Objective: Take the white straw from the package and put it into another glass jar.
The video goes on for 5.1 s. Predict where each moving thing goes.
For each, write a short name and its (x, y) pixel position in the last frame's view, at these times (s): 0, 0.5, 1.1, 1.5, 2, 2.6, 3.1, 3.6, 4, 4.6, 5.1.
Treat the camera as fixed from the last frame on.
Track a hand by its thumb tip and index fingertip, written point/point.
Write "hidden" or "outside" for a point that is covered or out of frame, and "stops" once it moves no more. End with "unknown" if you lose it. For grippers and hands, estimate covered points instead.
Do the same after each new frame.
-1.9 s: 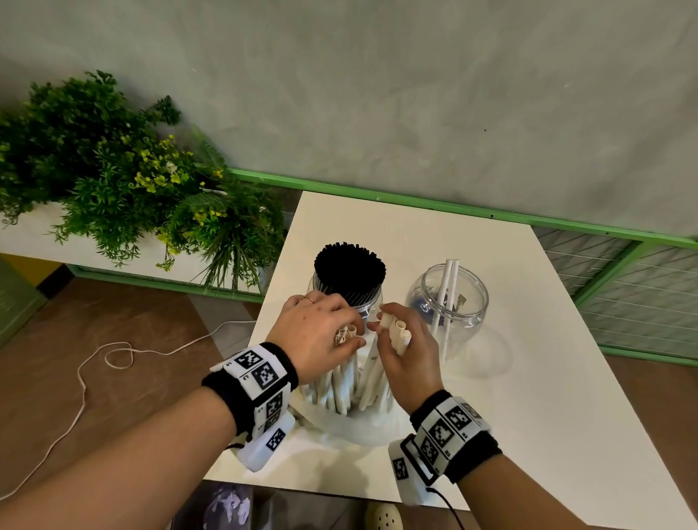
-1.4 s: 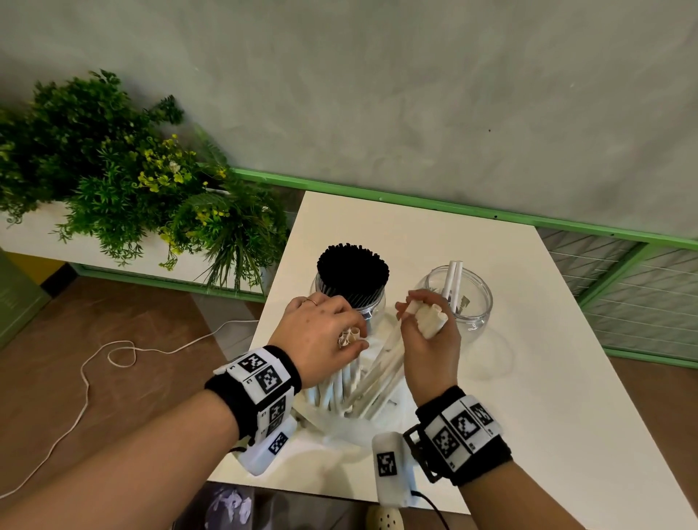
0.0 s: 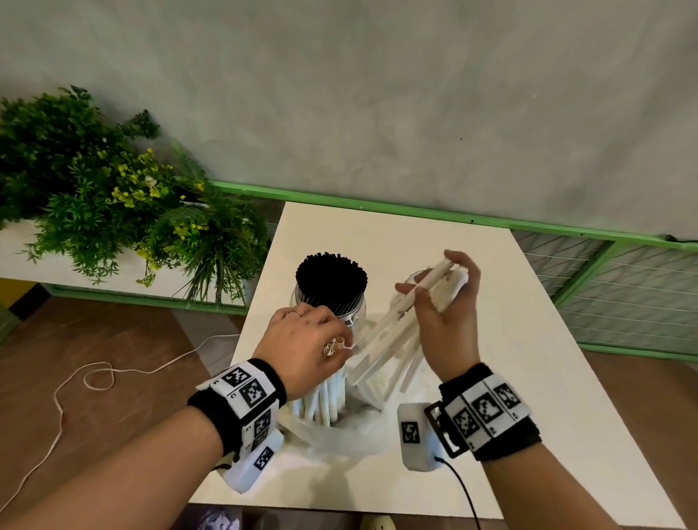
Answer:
large bundle of white straws: (323, 388) (329, 383) (337, 382) stops
handful of white straws: (404, 325) (491, 245) (448, 264) (440, 302) (431, 300) (430, 306) (424, 314) (420, 326) (423, 313) stops
left hand: (351, 351)/(346, 346) (354, 345)/(350, 342) (356, 340)/(352, 338) stops
right hand: (426, 290)/(445, 256) (516, 220)/(555, 188) (459, 238)/(474, 210) (451, 284)/(463, 259) (429, 272)/(434, 252) (432, 265)/(438, 258) (444, 270)/(460, 243) (421, 312)/(416, 311) (429, 263)/(420, 248) (440, 294)/(436, 272) (423, 284)/(420, 270)

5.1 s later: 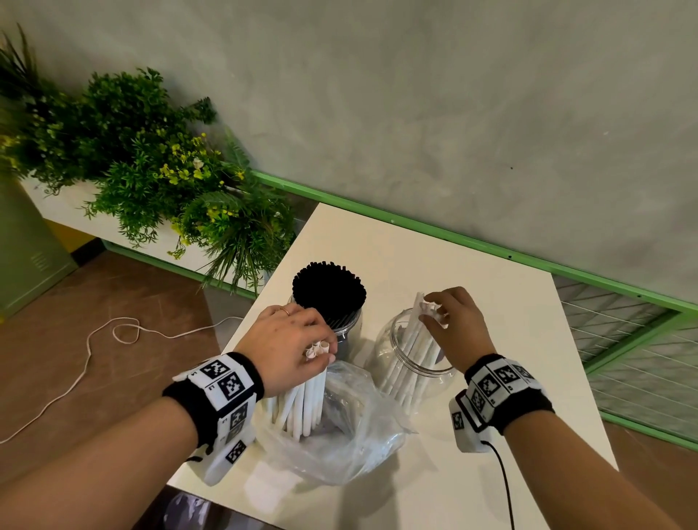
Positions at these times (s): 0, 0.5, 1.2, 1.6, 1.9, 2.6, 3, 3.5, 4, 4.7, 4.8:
large bundle of white straws: (301, 398) (300, 399) (301, 399) (302, 400) (302, 400) (300, 401) (293, 388) (276, 400) (286, 404) stops
handful of white straws: (414, 351) (409, 348) (419, 338) (417, 337) (414, 339) (417, 362) (417, 362) (417, 362) (417, 362) (417, 362) hidden
handful of white straws: hidden hidden hidden hidden hidden hidden hidden (314, 388) (320, 391) (357, 365) (382, 345)
left hand: (332, 355)/(330, 353) (332, 357)/(329, 355) (331, 358)/(329, 357) (332, 358)/(329, 358) (332, 360)/(330, 358) (334, 363)/(334, 355) (307, 368)/(312, 329) (294, 361)/(304, 337) (310, 361)/(303, 351) (312, 351)/(306, 348) (313, 350)/(307, 345)
right hand: (425, 316)/(426, 300) (402, 320)/(419, 277) (429, 304)/(438, 283) (428, 302)/(435, 300) (423, 302)/(430, 297) (444, 290)/(446, 275) (313, 383)/(321, 328) (296, 371)/(303, 348) (310, 365)/(316, 341) (381, 322)/(379, 300) (412, 296)/(414, 276)

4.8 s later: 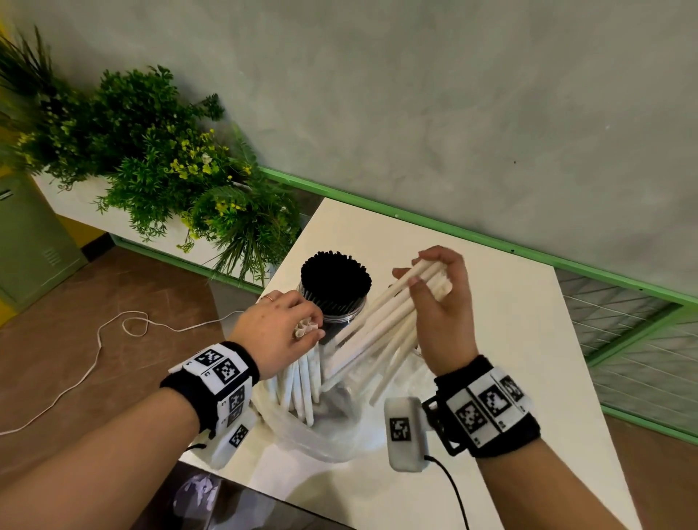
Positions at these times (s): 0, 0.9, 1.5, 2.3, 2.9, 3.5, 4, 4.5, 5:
handful of white straws: (387, 326) (441, 296) (433, 316) (419, 336) (419, 336) (419, 336) (419, 336) (418, 335) (411, 337)
right hand: (416, 280)/(419, 259) (476, 256)/(480, 229) (456, 274)/(456, 253) (472, 278)/(476, 293) (475, 317)/(473, 314) (460, 303)/(455, 296) (451, 286)/(444, 288) (424, 316)/(450, 282) (406, 305)/(413, 290)

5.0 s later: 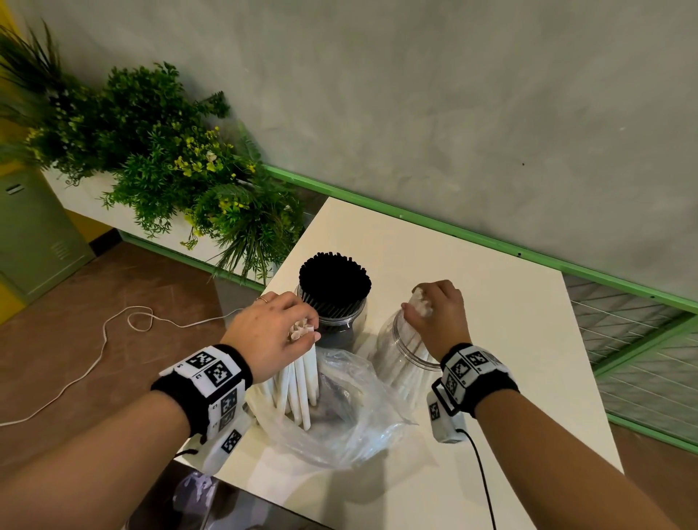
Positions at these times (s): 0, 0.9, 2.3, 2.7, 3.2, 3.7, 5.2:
large bundle of white straws: (294, 381) (294, 384) (292, 383) (290, 379) (279, 371) (263, 378) (277, 376)
handful of white straws: (410, 342) (415, 343) (415, 341) (425, 332) (425, 332) (425, 332) hidden
handful of white straws: hidden hidden hidden hidden hidden (307, 375) (464, 275)
left hand: (316, 336)/(310, 333) (315, 338)/(310, 334) (316, 338)/(309, 334) (322, 345)/(316, 325) (278, 359)/(303, 317) (281, 351)/(293, 335) (299, 342)/(303, 332)
right hand: (406, 309)/(414, 294) (435, 294)/(427, 284) (429, 294)/(434, 276) (365, 332)/(370, 298) (286, 369)/(292, 327) (293, 363)/(303, 349) (514, 251)/(566, 225)

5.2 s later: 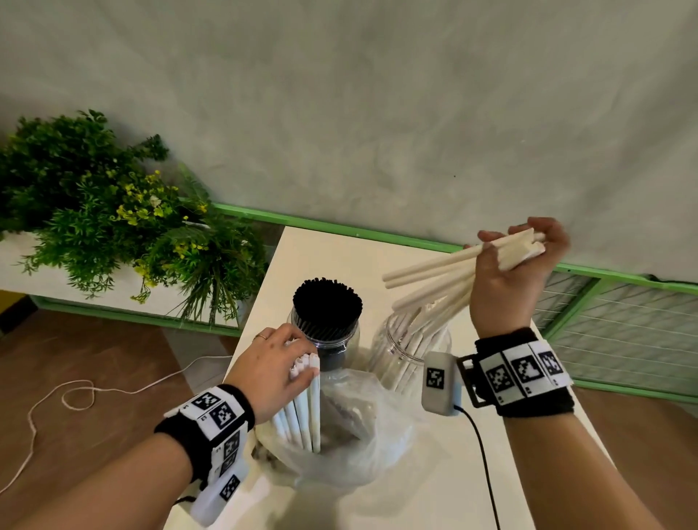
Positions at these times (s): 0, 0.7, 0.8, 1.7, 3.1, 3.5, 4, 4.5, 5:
handful of white straws: (460, 275) (411, 325) (405, 334) (414, 333) (411, 340) (399, 345) (404, 347) (408, 343) (407, 339)
right hand: (492, 249)/(531, 223) (416, 295)/(435, 278) (409, 303)/(428, 285) (424, 290)/(432, 299) (443, 291)/(439, 286) (407, 320)/(389, 293) (419, 326)/(408, 312) (420, 311)/(417, 301) (410, 325)/(421, 284)

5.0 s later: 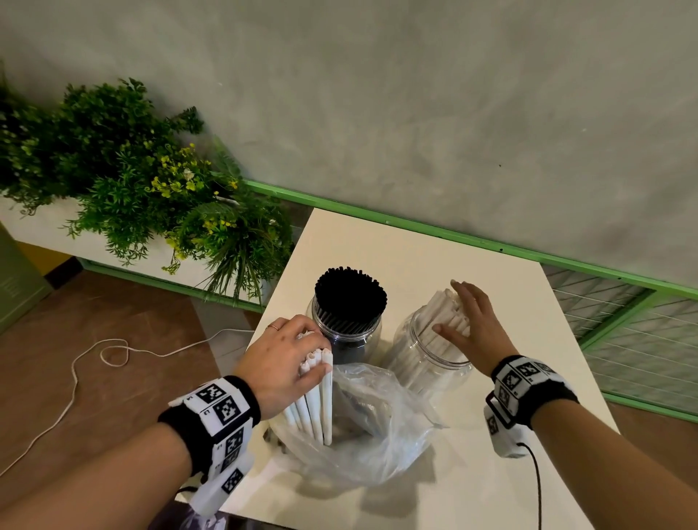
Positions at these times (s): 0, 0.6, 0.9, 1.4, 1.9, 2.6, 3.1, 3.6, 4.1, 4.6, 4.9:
large bundle of white straws: (312, 401) (312, 396) (312, 395) (311, 396) (311, 399) (311, 399) (308, 386) (297, 395) (307, 401) (311, 408) (313, 409)
handful of white straws: hidden hidden hidden hidden hidden hidden hidden (332, 388) (347, 392) (348, 402) (377, 403)
left hand: (326, 366)/(326, 354) (327, 363)/(326, 352) (327, 363)/(326, 353) (328, 363)/(327, 353) (328, 365)/(327, 354) (327, 366)/(327, 356) (323, 364)/(325, 319) (314, 367)/(321, 335) (326, 364)/(329, 347) (330, 371)/(334, 352) (333, 369)/(335, 355)
right hand: (437, 327)/(453, 283) (420, 302)/(421, 298) (438, 300)/(443, 280) (431, 304)/(439, 295) (439, 295)/(432, 285) (422, 310)/(431, 287) (344, 376)/(343, 339) (314, 375)/(317, 353) (342, 373)/(351, 339) (355, 362)/(357, 337) (392, 366)/(398, 342)

